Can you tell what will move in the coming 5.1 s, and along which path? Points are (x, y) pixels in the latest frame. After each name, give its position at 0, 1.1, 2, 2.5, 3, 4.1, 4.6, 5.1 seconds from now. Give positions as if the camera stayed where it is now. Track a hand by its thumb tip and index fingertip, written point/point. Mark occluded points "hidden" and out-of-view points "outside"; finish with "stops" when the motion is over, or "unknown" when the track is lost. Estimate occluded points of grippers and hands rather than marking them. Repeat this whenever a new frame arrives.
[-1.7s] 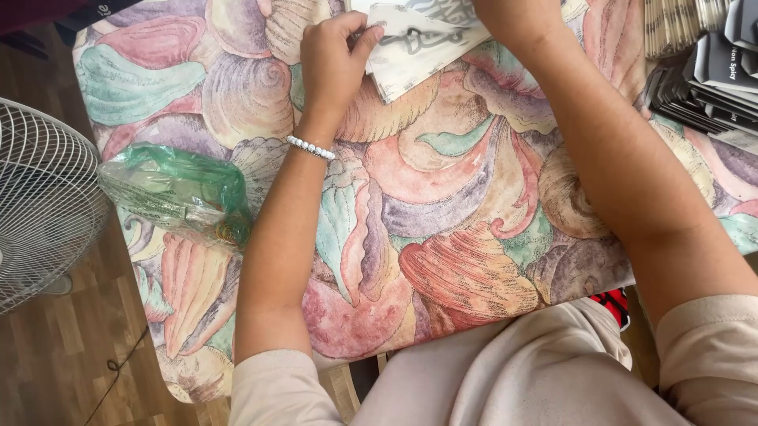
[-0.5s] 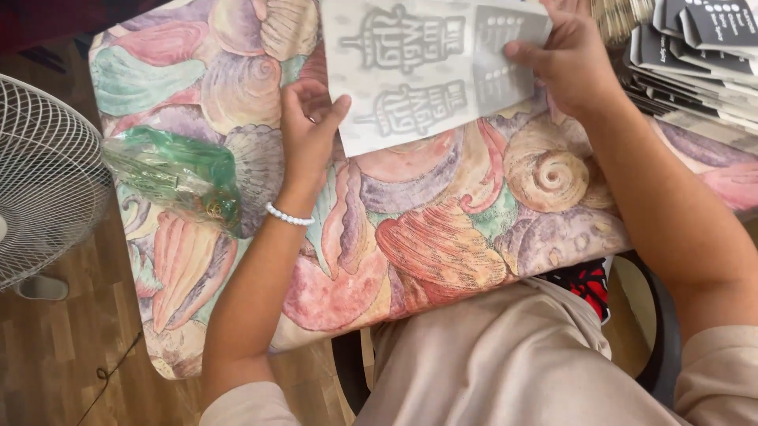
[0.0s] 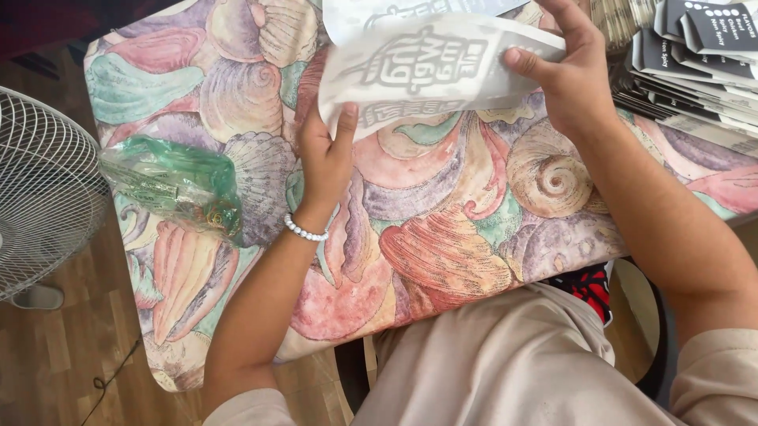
printed shawarma paper wrapper: (432, 69) (433, 73) (429, 74) (417, 79) (449, 132) (451, 199) (445, 201) (443, 203)
left hand: (349, 105)/(346, 88) (350, 108)/(354, 95) (350, 109)/(357, 104) (354, 112)/(358, 96) (375, 176)/(379, 181) (359, 147)/(368, 143) (358, 149)/(376, 143) (357, 150)/(373, 147)
right hand: (502, 62)/outside (490, 75)/(503, 43) (495, 77)/(536, 26) unknown

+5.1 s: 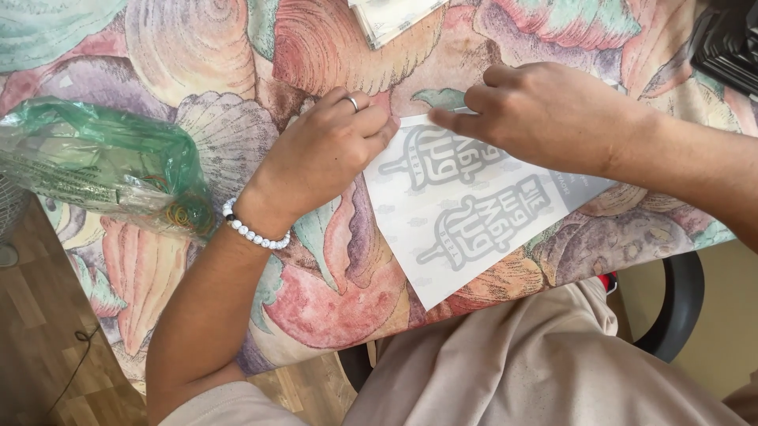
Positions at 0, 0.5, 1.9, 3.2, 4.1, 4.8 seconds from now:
printed shawarma paper wrapper: (480, 199) (482, 194) (501, 189) (484, 190) (490, 186) (502, 193)
left hand: (370, 125)/(391, 121) (347, 132)/(342, 133) (412, 155)/(443, 104) (421, 146)/(459, 102) (406, 133)/(433, 111) (483, 126)/(485, 111)
right hand: (496, 112)/(436, 112) (483, 111)/(419, 108) (598, 98)/(538, 92) (565, 91)/(549, 92) (564, 110)/(547, 104) (686, 96)/(718, 33)

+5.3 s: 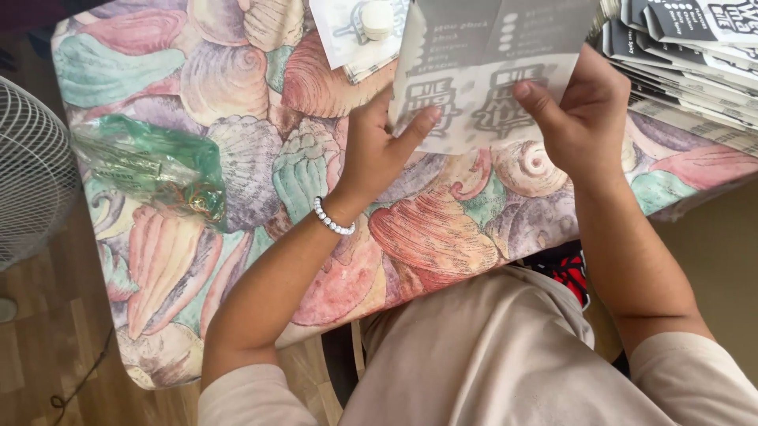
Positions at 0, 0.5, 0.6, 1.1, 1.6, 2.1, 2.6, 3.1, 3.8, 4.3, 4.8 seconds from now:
printed shawarma paper wrapper: (486, 71) (498, 130) (496, 130) (450, 142) (483, 129) (485, 130) (476, 132) (479, 134) (481, 136) (494, 123) (475, 139)
left hand: (431, 110)/(430, 98) (352, 155)/(378, 114) (355, 126)/(364, 91) (368, 139)/(373, 126) (395, 175)/(399, 166) (398, 198)/(404, 186) (386, 189)/(400, 183) (379, 195)/(397, 195) (392, 197)/(393, 199) (383, 194)/(396, 193) (380, 199)/(432, 174)
right hand: (516, 86)/(523, 64) (516, 89)/(522, 75) (487, 88)/(487, 77) (436, 94)/(425, 75) (448, 204)/(435, 187) (440, 188)/(435, 183) (449, 183)/(444, 180) (484, 167)/(480, 169) (528, 157)/(520, 156) (421, 152)/(429, 152) (561, 90)/(567, 105)

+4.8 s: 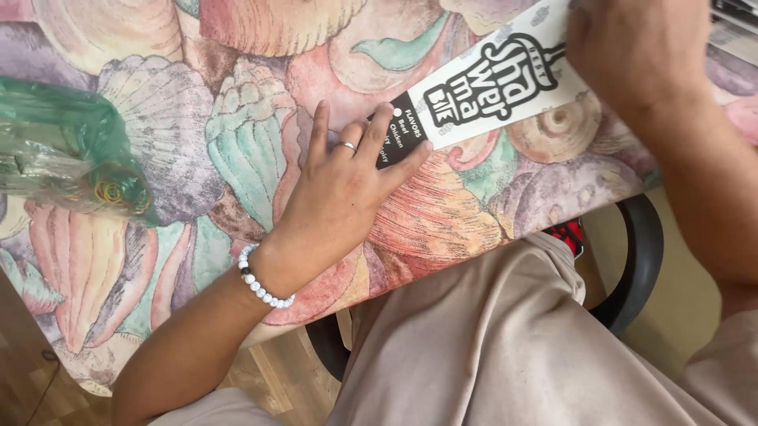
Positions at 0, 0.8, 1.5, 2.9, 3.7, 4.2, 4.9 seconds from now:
printed shawarma paper wrapper: (486, 85) (496, 83) (499, 81) (486, 88) (498, 78) (495, 85) (723, 100)
left hand: (360, 175)/(429, 142) (366, 168)/(430, 145) (377, 172)/(450, 128) (360, 175)/(401, 138) (383, 156)/(417, 119) (404, 146)/(387, 105) (460, 173)/(469, 136)
right hand: (605, 4)/(615, 30) (583, 98)/(561, 110) (575, 105)/(559, 110) (596, 106)/(557, 111) (522, 97)/(533, 104) (569, 107)/(560, 134) (475, 160)/(496, 146)

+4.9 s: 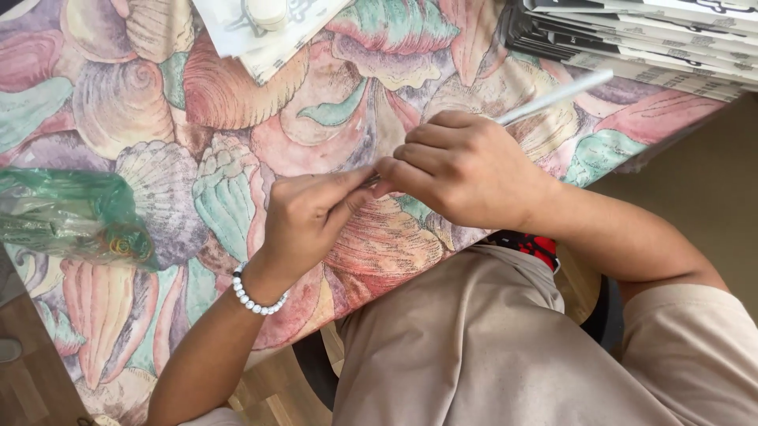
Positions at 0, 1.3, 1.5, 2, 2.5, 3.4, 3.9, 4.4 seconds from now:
printed shawarma paper wrapper: (521, 112) outside outside outside hidden hidden hidden hidden
left hand: (375, 194)/(375, 165) (275, 78)/(248, 41) (273, 73)/(247, 43) (240, 68)/(235, 38) (234, 43)/(231, 35) (239, 37)/(225, 29) (247, 38)/(241, 27) outside/(204, 9)
right hand: (375, 181)/(390, 169) outside (265, 51)/(253, 52) (272, 58)/(270, 11) (259, 34)/(261, 29) (264, 19)/(270, 20) (264, 36)/(262, 16) unknown

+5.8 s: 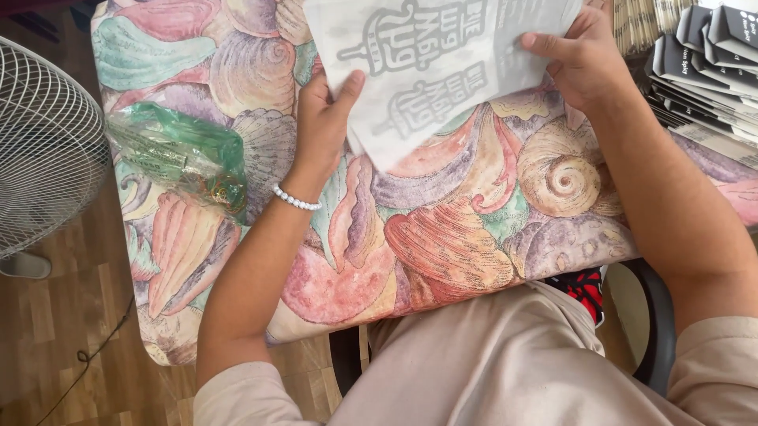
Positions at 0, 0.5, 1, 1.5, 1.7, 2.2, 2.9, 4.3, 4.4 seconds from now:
printed shawarma paper wrapper: (441, 65) (438, 76) (434, 79) (431, 69) (431, 70) (434, 75) (435, 76) (464, 89) (462, 81)
left hand: (363, 76)/(364, 68) (366, 77)/(364, 66) (374, 84)/(365, 70) (364, 79)/(364, 68) (369, 85)/(365, 73) (373, 87)/(370, 74) (371, 88)/(363, 75) (389, 102)/(387, 82) (388, 103)/(389, 90)
right hand: (525, 40)/(526, 19) (526, 33)/(538, 2) (524, 32)/(537, 7) (524, 51)/(540, 8) (520, 42)/(544, 1) (526, 42)/(539, 8) (517, 55)/(526, 16) (541, 62)/(553, 41) (542, 64)/(551, 39)

